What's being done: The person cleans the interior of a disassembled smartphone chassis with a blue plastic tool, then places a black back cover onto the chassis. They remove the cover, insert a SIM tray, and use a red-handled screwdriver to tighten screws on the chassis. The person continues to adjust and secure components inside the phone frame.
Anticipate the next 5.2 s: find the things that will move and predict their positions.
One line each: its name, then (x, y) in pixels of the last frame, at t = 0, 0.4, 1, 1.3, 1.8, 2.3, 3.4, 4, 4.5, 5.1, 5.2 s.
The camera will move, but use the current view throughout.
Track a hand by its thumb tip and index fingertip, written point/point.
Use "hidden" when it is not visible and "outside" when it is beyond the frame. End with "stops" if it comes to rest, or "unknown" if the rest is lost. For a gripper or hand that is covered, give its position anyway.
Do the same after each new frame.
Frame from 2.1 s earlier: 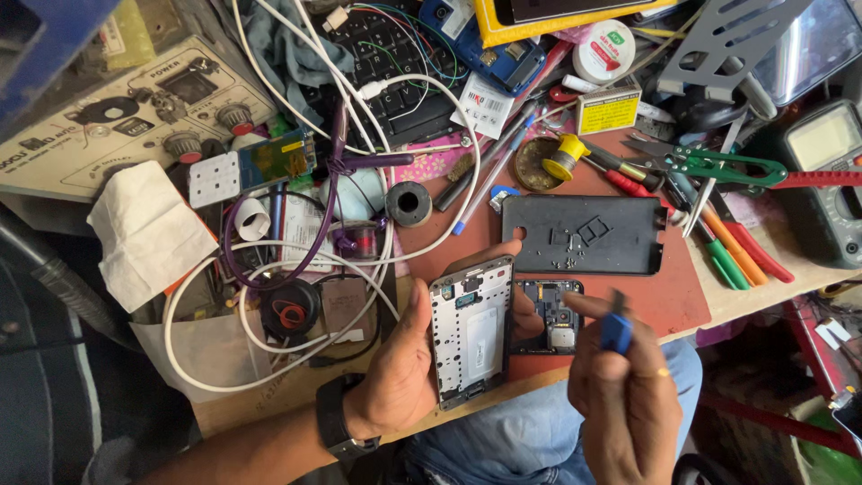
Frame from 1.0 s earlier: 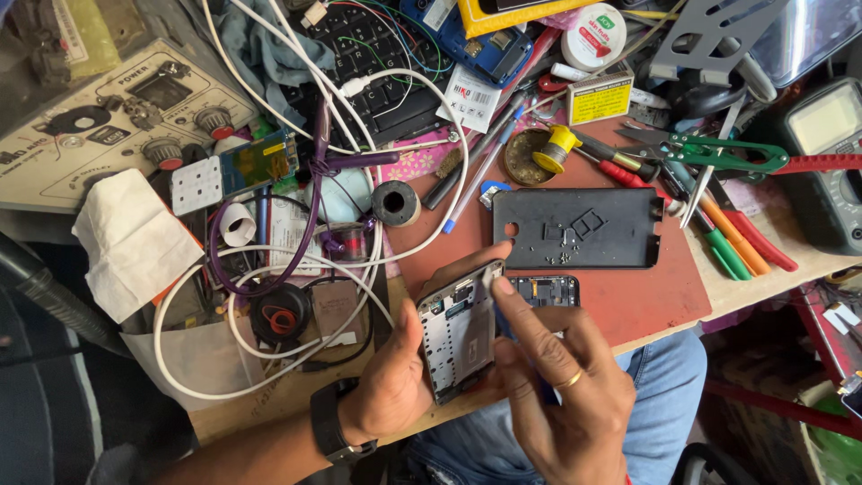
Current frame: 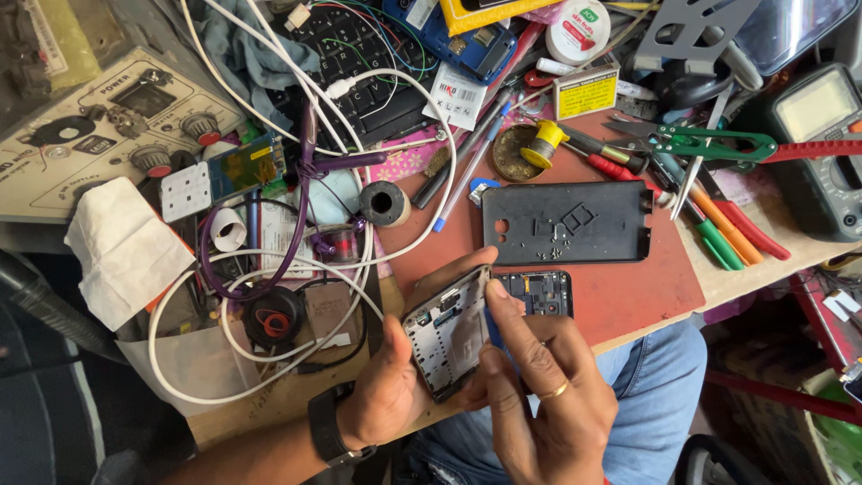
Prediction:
silver metal phone chassis: (448, 333) (450, 333) (455, 336) (456, 339) (442, 332) (444, 332) (452, 352) (455, 329) (446, 333) stops
blue utility knife: (494, 337) (503, 338) (510, 351) (516, 355) (468, 333) (465, 342) hidden (504, 367) (491, 406) (470, 402) (467, 399)
left hand: (375, 326)/(482, 262) (377, 323)/(479, 259) (382, 329)/(488, 262) (384, 325)/(490, 260) (373, 308)/(479, 248) (378, 321)/(478, 254) (398, 296)/(503, 262) (387, 279)/(498, 253) (380, 275)/(487, 249) stops
right hand: (491, 347)/(496, 297) (497, 355)/(500, 301) (510, 369)/(508, 314) (514, 375)/(511, 322) (477, 347)/(480, 307) (474, 362)/(470, 320) (491, 364)/(450, 312) (517, 394)/(446, 345) (519, 447)/(442, 390) (520, 456)/(449, 402) (525, 447)/(441, 399)

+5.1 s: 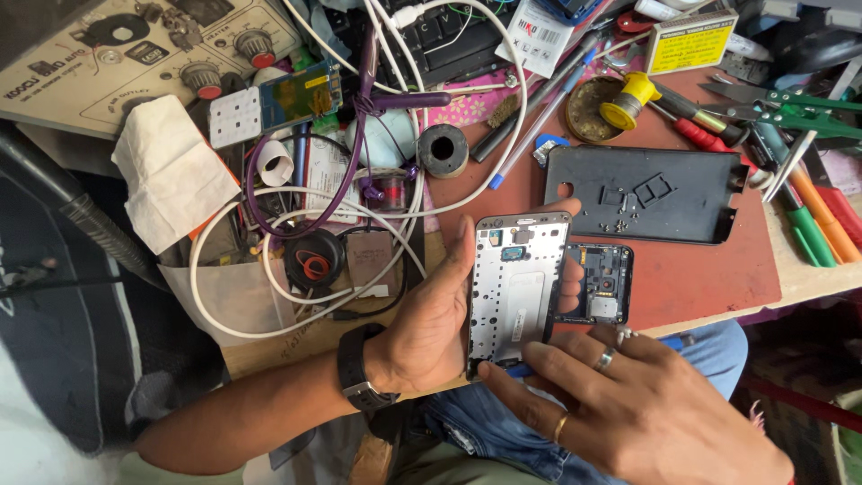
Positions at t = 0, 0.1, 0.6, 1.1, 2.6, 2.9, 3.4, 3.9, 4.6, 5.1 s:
silver metal phone chassis: (516, 294) (514, 292) (508, 290) (497, 288) (523, 341) (527, 343) (526, 346) (533, 346) (539, 352) (544, 349)
blue utility knife: (523, 369) (518, 366) (543, 367) (639, 352) (692, 288) (639, 325) (609, 323) (585, 332) (595, 330) (584, 335)
left hand: (458, 219)/(564, 209) (454, 217)/(562, 207) (445, 212)/(554, 203) (415, 211)/(549, 197) (515, 296)/(616, 265) (520, 303)/(612, 251) (522, 307)/(607, 245) (521, 307)/(602, 247) (531, 313)/(608, 253) (531, 310)/(608, 245)
right hand: (571, 431)/(502, 367) (575, 423)/(491, 362) (601, 432)/(520, 361) (600, 339)/(602, 320) (671, 299)/(676, 233) (642, 346)/(663, 314) (608, 335)/(625, 300) (575, 344)/(599, 306) (579, 349)/(614, 310) (572, 346)/(604, 313)

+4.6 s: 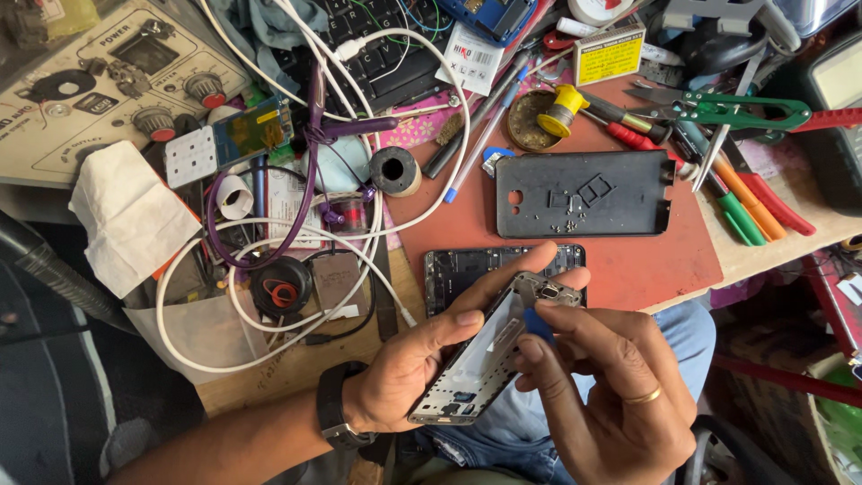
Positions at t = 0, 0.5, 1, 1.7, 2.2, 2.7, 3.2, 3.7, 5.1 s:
silver metal phone chassis: (488, 350) (492, 347) (488, 348) (460, 341) (454, 342) (454, 343) (453, 338) (465, 340) (552, 371)
blue utility knife: (537, 325) (528, 330) (518, 341) (437, 416) hidden hidden hidden (494, 347) (666, 334)
left hand: (473, 314)/(545, 252) (471, 311)/(545, 245) (469, 313)/(543, 245) (435, 302)/(514, 250) (429, 304)/(511, 255) (431, 304)/(512, 254) (424, 294)/(507, 248) (445, 295)/(519, 246) (502, 361)/(585, 294)
right hand: (526, 343)/(550, 303) (520, 342)/(543, 308) (510, 353)/(530, 321) (439, 429)/(437, 397) (434, 442)/(424, 415) (457, 451)/(424, 421) (452, 402)/(442, 372) (492, 355)/(488, 321) (654, 337)/(677, 301)

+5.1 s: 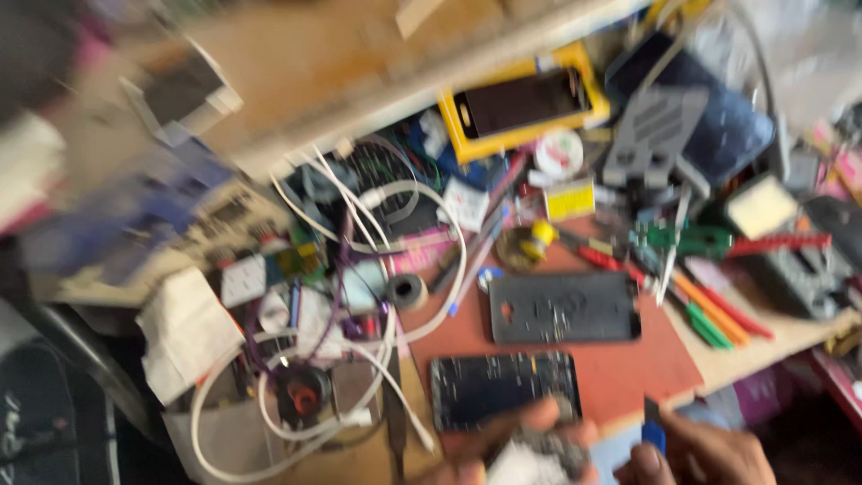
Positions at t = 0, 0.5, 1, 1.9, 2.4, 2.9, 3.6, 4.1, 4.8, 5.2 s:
silver metal phone chassis: (533, 462) (462, 466) (411, 469) (414, 443) (421, 432) (418, 433) (487, 474) (534, 477) outside (419, 425)
blue utility knife: (653, 436) (656, 448) (627, 469) outside outside outside hidden hidden (717, 421) (651, 204)
left hand: (490, 452)/(559, 393) (429, 430)/(503, 359) (357, 427)/(439, 324) (360, 403)/(422, 307) (366, 381)/(430, 300) (368, 381)/(429, 295) (416, 460)/(489, 373) (476, 464)/(547, 385) (451, 455)/(524, 368) (376, 369)/(461, 340)

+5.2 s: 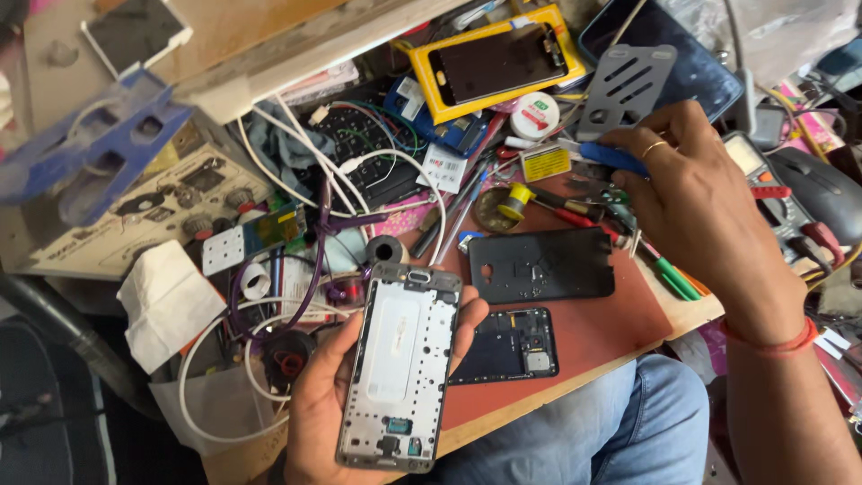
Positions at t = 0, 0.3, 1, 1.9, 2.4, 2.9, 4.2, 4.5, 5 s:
silver metal phone chassis: (400, 366) (405, 355) (348, 346) (408, 341) (401, 355) (426, 390) (626, 285) (694, 409) (549, 384)
blue utility knife: (620, 159) (623, 178) stops
black phone inner housing: (497, 348) (497, 348) (457, 360) (503, 351) (514, 378) (537, 433) (523, 389) (516, 415) (503, 468)
left hand: (356, 316)/(438, 288) (348, 310)/(428, 278) (289, 343)/(374, 278) (445, 381)/(440, 297) (431, 390)/(436, 309) (454, 425)/(465, 348) (448, 369)/(469, 328) (497, 308)/(506, 275) (464, 483)/(531, 419)
right hand: (621, 183)/(616, 137) (605, 209)/(612, 170) (480, 391)/(446, 310) (514, 385)/(518, 303) (653, 323)/(571, 266) (500, 379)/(400, 333) (687, 359)/(684, 244) outside/(768, 371) (597, 471)/(597, 354)

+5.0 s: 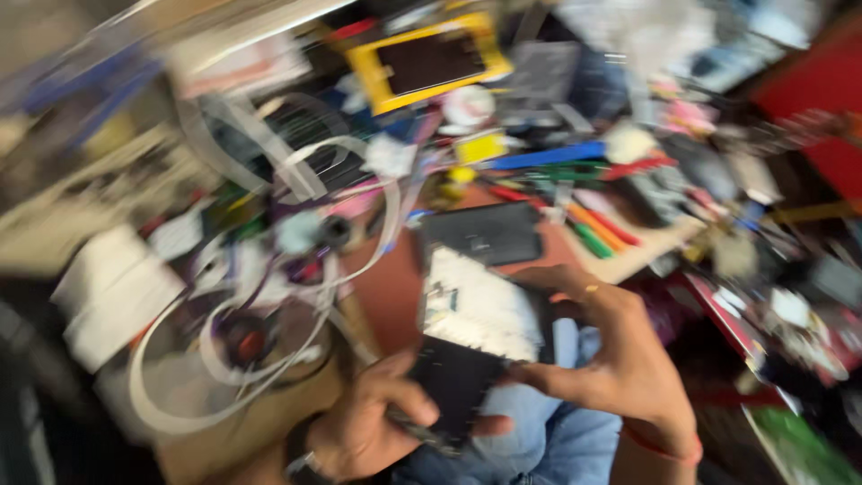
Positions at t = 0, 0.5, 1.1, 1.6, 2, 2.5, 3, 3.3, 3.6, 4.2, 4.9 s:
silver metal phone chassis: (482, 307) (485, 291) (455, 323) (412, 317) (434, 315) (494, 311) (425, 320) (407, 318) (389, 310) stops
black phone inner housing: (450, 388) (368, 330) (359, 301) (346, 275) (350, 298) (363, 295) (351, 285) (347, 270) stops
left hand: (415, 400)/(472, 347) (302, 297)/(390, 267) (295, 271)/(376, 242) (305, 275)/(374, 238) (305, 275)/(369, 237) (306, 270)/(371, 233) (310, 274)/(374, 237) (306, 275)/(372, 236) (309, 275)/(372, 236) (309, 276)/(373, 236) (349, 275)/(380, 238)
right hand: (525, 371)/(519, 277) (482, 362)/(516, 286) (456, 370)/(492, 305) (414, 367)/(449, 296) (436, 367)/(472, 299) (483, 358)/(526, 300) (422, 366)/(461, 298) (406, 367)/(445, 297) (398, 368)/(436, 295) (396, 367)/(433, 293) (399, 360)/(436, 289)

